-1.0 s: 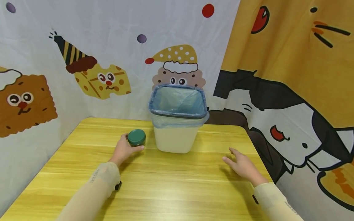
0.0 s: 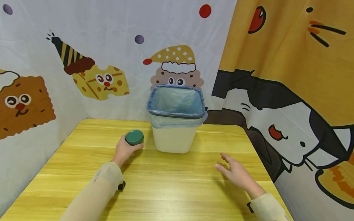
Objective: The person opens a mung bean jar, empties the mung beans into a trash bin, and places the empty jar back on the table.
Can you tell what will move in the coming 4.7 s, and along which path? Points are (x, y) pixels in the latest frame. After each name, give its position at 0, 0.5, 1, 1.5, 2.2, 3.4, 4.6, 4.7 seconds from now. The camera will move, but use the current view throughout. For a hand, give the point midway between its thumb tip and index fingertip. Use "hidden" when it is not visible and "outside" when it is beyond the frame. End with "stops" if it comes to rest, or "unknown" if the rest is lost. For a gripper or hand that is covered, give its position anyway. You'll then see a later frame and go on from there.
small glass jar of mung beans: (134, 144) (134, 145) (133, 146) (138, 153) (141, 158) (155, 167) (168, 178) (169, 178)
round green jar lid: (134, 137) (133, 138) (133, 139) (139, 146) (142, 150) (156, 159) (172, 170) (173, 170)
left hand: (137, 141) (136, 141) (136, 142) (142, 148) (146, 152) (159, 162) (175, 173) (176, 174)
right hand: (220, 159) (218, 160) (217, 159) (212, 160) (208, 163) (197, 170) (187, 176) (186, 175)

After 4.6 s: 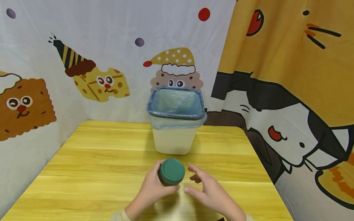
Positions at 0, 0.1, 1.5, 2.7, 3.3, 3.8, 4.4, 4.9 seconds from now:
small glass jar of mung beans: (168, 179) (169, 179) (173, 181) (171, 181) (175, 175) stops
round green jar lid: (172, 171) (173, 171) (178, 172) (177, 174) (183, 165) (181, 166) (178, 166) (181, 167)
left hand: (175, 174) (176, 175) (182, 178) (183, 182) (175, 169) (175, 166) (171, 165) (173, 166)
right hand: (187, 176) (186, 176) (175, 170) (173, 173) (180, 160) (178, 162) (178, 162) (178, 165)

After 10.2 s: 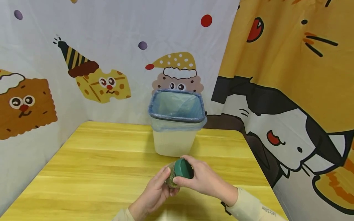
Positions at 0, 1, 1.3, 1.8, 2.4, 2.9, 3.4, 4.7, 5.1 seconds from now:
left hand: (175, 168) (173, 167) (173, 166) (174, 166) (173, 167) (173, 168) (173, 168) (175, 178) (176, 177)

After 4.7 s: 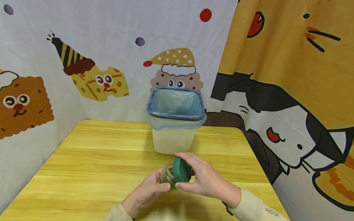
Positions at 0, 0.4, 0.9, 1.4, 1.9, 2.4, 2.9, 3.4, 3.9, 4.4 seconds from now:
small glass jar of mung beans: (169, 177) (170, 177) (169, 175) (168, 174) (163, 172) (161, 171) stops
round green jar lid: (182, 170) (183, 170) (185, 167) (197, 157) (218, 147) (225, 146) (222, 147) (222, 149) stops
left hand: (175, 177) (176, 176) (176, 176) (172, 174) (166, 173) (164, 173) stops
right hand: (176, 169) (176, 169) (179, 166) (192, 156) (217, 145) (225, 146) (223, 147) (225, 150) stops

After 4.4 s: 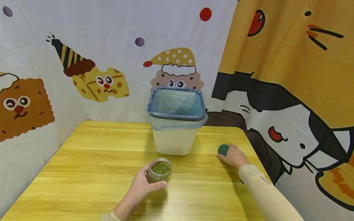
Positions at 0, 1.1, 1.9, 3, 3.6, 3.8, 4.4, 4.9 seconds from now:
small glass jar of mung beans: (160, 172) (158, 172) (156, 174) (145, 172) (135, 168) (132, 166) (127, 153) (130, 135)
left hand: (165, 172) (163, 173) (161, 174) (149, 172) (140, 168) (137, 166) (132, 151) (135, 136)
right hand: (226, 151) (222, 149) (215, 143) (213, 137) (210, 134) (209, 133) (207, 128) (196, 124)

